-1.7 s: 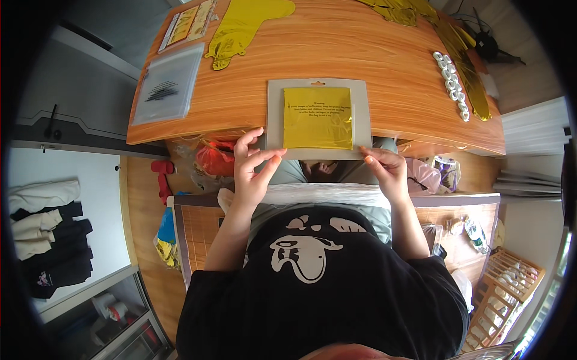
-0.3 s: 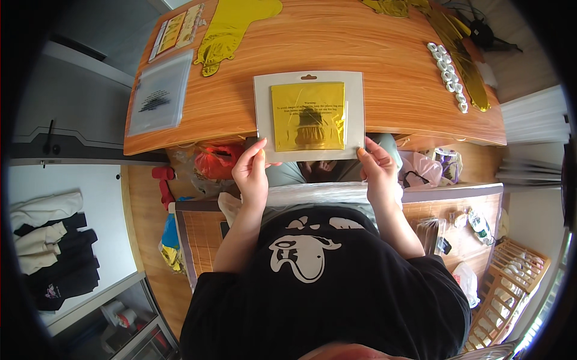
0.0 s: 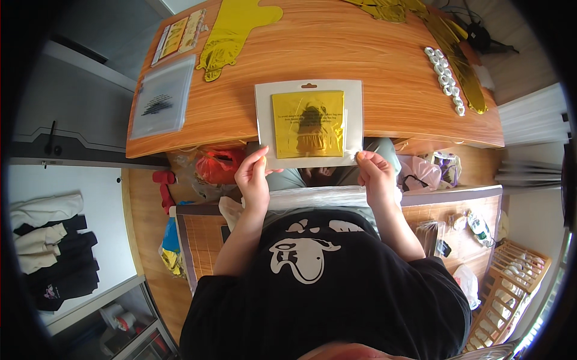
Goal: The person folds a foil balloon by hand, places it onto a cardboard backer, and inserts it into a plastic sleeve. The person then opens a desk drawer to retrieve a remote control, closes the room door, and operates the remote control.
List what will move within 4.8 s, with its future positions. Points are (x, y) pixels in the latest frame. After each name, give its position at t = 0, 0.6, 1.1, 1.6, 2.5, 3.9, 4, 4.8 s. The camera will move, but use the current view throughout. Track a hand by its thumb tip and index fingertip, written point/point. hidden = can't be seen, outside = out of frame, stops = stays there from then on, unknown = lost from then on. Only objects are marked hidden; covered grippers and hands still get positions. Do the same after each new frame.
packaged gold balloon on cardboard backer: (309, 124) (315, 127) (308, 143) (334, 176) (431, 248) hidden hidden hidden
thin adhesive backing strip: hidden hidden hidden hidden hidden (277, 186) (277, 186) (236, 168)
left hand: (259, 157)/(264, 146) (254, 163)/(260, 152) (296, 165)/(306, 158) (289, 184)/(297, 191) (330, 203)/(339, 199) (277, 191)/(276, 186) (268, 190)/(268, 186) (235, 174)/(230, 166)
right hand: (361, 153)/(356, 154) (357, 161)/(357, 164) (345, 179)/(347, 181) (371, 202)/(420, 169) (432, 267)/(433, 267) (279, 183)/(270, 181) (275, 179)/(267, 177) (239, 163)/(236, 163)

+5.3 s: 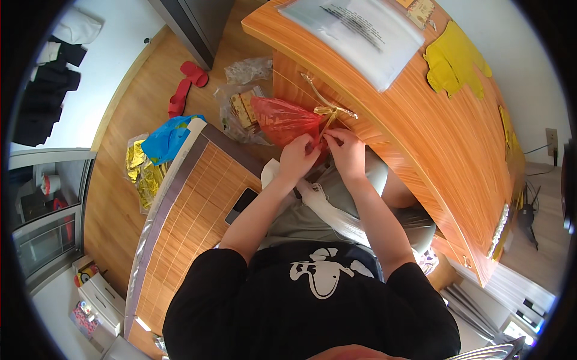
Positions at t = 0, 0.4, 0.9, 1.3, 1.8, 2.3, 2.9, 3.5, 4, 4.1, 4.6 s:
stack of clear plastic sleeves: (353, 31) (353, 31) (353, 31) (353, 31) (353, 31) (346, 36) (348, 30) (498, 125) (488, 151) (491, 152) (486, 159)
left hand: (319, 147)/(311, 145) (322, 161)/(313, 158) (320, 165)/(311, 162) (315, 161)/(310, 157) (332, 79)/(309, 47) (323, 61)/(304, 41) (313, 62)/(299, 47) (463, 66)/(460, 54) (470, 103)/(471, 92) (476, 115)/(475, 98) (475, 104)/(474, 98)
right hand: (329, 137)/(329, 132) (322, 137)/(319, 135) (324, 145)/(323, 140) (346, 193)/(338, 177) (384, 20)/(390, 9) (373, 14)/(385, 17) (382, 15)/(375, 1) (502, 150)/(507, 142) (482, 174)/(493, 164) (484, 178)/(497, 168) (485, 181)/(490, 168)

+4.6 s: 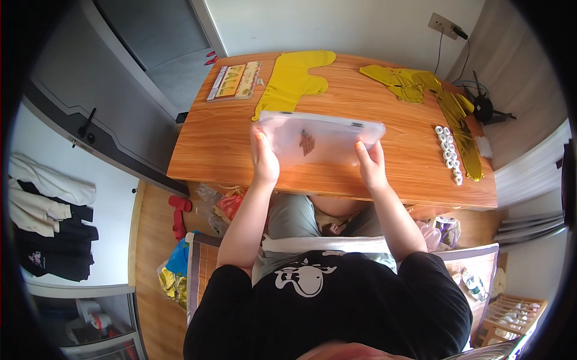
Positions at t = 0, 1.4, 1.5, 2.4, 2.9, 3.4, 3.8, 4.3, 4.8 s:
left hand: (255, 133)/(271, 121) (270, 131)/(282, 129) (270, 130)/(280, 127) (272, 128)/(281, 124) (286, 145)/(281, 131) (286, 141)/(281, 140) (285, 139)/(281, 140) (283, 141)/(281, 139) (281, 143)/(281, 138)
right hand: (356, 145)/(357, 131) (355, 146)/(354, 138) (357, 146)/(356, 139) (361, 148)/(361, 137) (363, 143)/(362, 137) (364, 141)/(362, 134) (364, 143)/(364, 133) (366, 149)/(367, 141) (367, 152)/(362, 139)

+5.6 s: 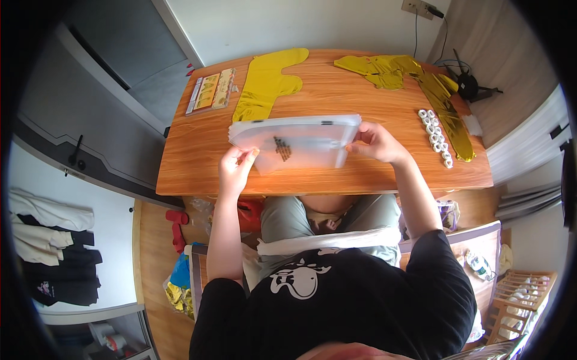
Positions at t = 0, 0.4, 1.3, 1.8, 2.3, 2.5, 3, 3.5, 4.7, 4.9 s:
stack of clear plastic sleeves: (297, 144) (293, 141) (292, 141) (292, 141) (280, 140) (276, 145) (275, 156) (276, 159) (244, 178) (227, 180)
left hand: (254, 152)/(254, 147) (259, 154)/(257, 148) (251, 143)/(253, 126) (259, 144)/(252, 126) (261, 145)/(254, 129) (265, 147)/(258, 131) (269, 152)/(261, 133) (267, 151)/(263, 136) (248, 129)/(240, 108) (189, 158)/(198, 122)
right hand: (350, 153)/(341, 138) (340, 144)/(339, 121) (338, 139)/(335, 119) (334, 143)/(333, 122) (302, 127)/(295, 79) (283, 125)/(273, 85) (303, 141)/(301, 120) (321, 142)/(317, 129) (290, 150)/(288, 148) (288, 143)/(288, 142)

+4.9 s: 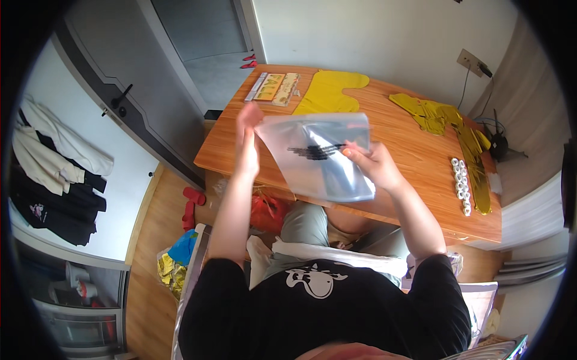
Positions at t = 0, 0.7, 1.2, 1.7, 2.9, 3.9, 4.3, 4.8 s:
stack of clear plastic sleeves: (317, 156) (268, 136) (245, 129) (252, 127) stops
gold foil letter A balloon: (429, 113) (429, 113) (429, 113) (429, 113) (429, 113) (429, 111) (437, 96) (429, 97)
left hand: (255, 135)/(268, 108) (245, 127)/(245, 125) (236, 116)/(236, 118) (239, 113)/(240, 115) (227, 115)/(224, 111) (374, 183)/(387, 174) (310, 197)/(315, 185) (296, 189)/(301, 180)
right hand: (344, 152)/(342, 152) (280, 123)/(286, 131) (264, 126)/(265, 124) (266, 137)/(280, 125) (257, 140)/(274, 120) (428, 135)/(428, 131) (456, 88)/(452, 81) (465, 57)/(459, 48)

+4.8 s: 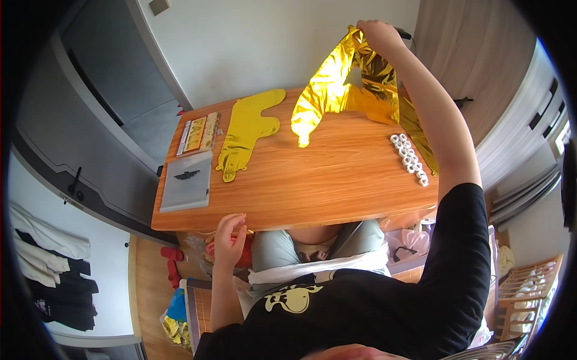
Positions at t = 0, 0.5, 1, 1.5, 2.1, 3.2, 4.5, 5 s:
gold foil letter A balloon: (347, 85) (345, 90) (340, 123) stops
wooden desk drawer: (215, 231) (215, 231) (212, 229) (210, 250) (212, 264) (209, 271) stops
white printed plastic packet: hidden hidden hidden (211, 245) (211, 245) (205, 234) (212, 243) (205, 252)
left hand: (241, 226)/(242, 217) (228, 238)/(214, 233) (222, 233)/(214, 230) (221, 263)/(214, 264) (224, 282)/(217, 278) (212, 251)/(196, 236) (207, 254)/(190, 232) (209, 262)/(197, 233)
right hand: (370, 31)/(362, 24) (363, 101)/(354, 94) (349, 160)/(344, 156) (355, 166)/(349, 156) (272, 230)/(261, 222) (220, 224)/(219, 220) (211, 253)/(207, 249) (206, 256)/(204, 258)

